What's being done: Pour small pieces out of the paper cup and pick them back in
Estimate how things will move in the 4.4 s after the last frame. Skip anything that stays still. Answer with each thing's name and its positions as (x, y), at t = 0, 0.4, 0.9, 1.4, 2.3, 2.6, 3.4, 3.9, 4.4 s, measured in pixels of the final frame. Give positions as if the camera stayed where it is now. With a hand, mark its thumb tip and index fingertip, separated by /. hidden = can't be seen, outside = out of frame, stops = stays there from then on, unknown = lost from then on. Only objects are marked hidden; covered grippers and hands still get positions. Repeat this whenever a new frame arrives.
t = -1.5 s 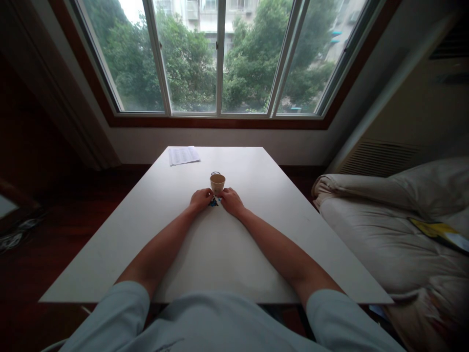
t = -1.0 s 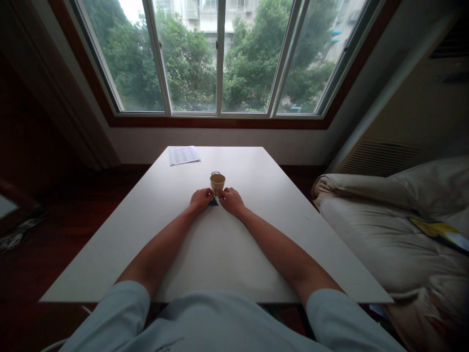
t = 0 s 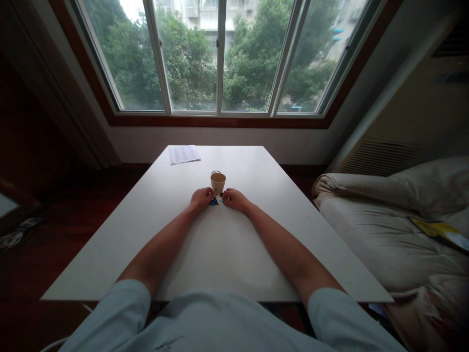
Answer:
right hand: (226, 201)/(224, 201) (223, 203)/(221, 201) (223, 200)/(221, 200) (224, 199)/(223, 199) (225, 198)/(221, 198) (226, 198)/(220, 198) (222, 199)/(220, 201) (222, 198)/(220, 200) (224, 185)/(222, 184)

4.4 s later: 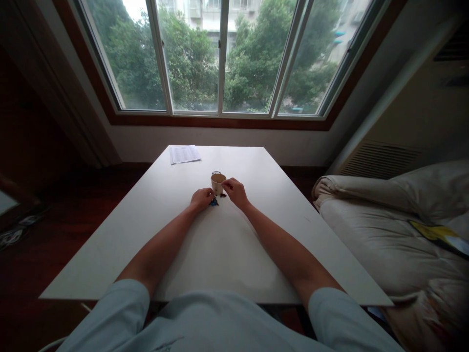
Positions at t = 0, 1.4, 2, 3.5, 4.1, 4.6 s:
right hand: (225, 185)/(222, 185) (224, 187)/(224, 189) (219, 203)/(223, 202) (220, 199)/(219, 198) (220, 199)/(216, 197) (218, 202)/(217, 200)

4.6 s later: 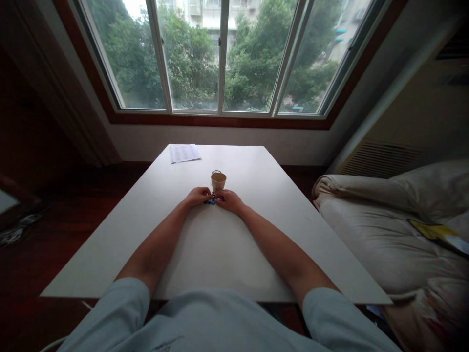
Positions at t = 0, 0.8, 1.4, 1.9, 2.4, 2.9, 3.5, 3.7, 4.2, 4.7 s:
left hand: (212, 197)/(210, 197) (210, 196)/(212, 194) (207, 194)/(211, 194) (210, 196)/(211, 195) (209, 195)/(210, 195) (209, 190)/(210, 190) (208, 186)/(210, 185) (209, 185)/(210, 184) (208, 184)/(213, 179) (211, 187)/(216, 176)

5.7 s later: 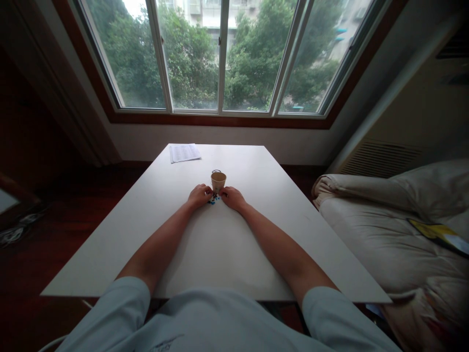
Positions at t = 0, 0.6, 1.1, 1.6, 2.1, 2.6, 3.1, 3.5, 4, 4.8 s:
left hand: (210, 194)/(212, 194) (210, 193)/(212, 194) (209, 195)/(211, 193) (209, 194)/(211, 194) (209, 193)/(211, 193) (208, 180)/(209, 179) (213, 179)/(213, 179) (212, 180)/(213, 180) (210, 195)/(211, 195) (209, 196)/(212, 197)
right hand: (223, 195)/(220, 195) (221, 197)/(219, 197) (221, 196)/(220, 196) (225, 182)/(223, 181) (230, 179)/(228, 179) (232, 183)/(229, 183) (229, 184)/(227, 184) (226, 187)/(224, 187) (219, 195)/(220, 196) (220, 197)/(218, 197)

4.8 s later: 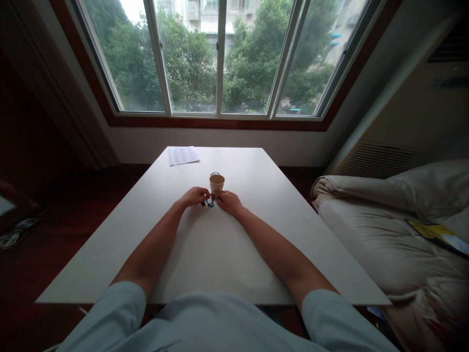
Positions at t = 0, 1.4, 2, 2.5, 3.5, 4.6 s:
left hand: (207, 198)/(209, 199) (213, 205)/(214, 205) (212, 202)/(213, 202) (212, 198)/(214, 199) (205, 185)/(210, 184) (203, 188)/(206, 188)
right hand: (218, 200)/(216, 200) (225, 187)/(220, 187) (225, 187)/(221, 178) (229, 184)/(226, 180) (228, 186)/(225, 183) (212, 200)/(210, 199)

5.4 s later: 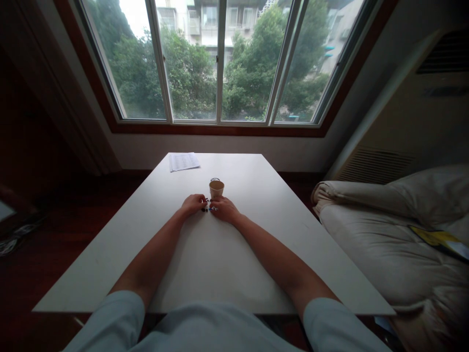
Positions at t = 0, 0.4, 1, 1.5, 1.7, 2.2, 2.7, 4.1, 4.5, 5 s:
left hand: (207, 204)/(206, 204) (206, 205)/(204, 203) (208, 201)/(207, 201) (204, 191)/(206, 192) (203, 190)/(206, 189) (209, 194)/(212, 186) (212, 197)/(215, 186) (206, 201)/(211, 201) (203, 200)/(207, 200) (197, 206)/(203, 202)
right hand: (213, 211)/(210, 209) (212, 211)/(210, 210) (215, 205)/(212, 205) (216, 200)/(214, 202) (217, 200)/(215, 201) (220, 198)/(216, 198) (225, 194)/(220, 188) (222, 201)/(219, 202) (224, 201)/(220, 201) (226, 202)/(222, 202)

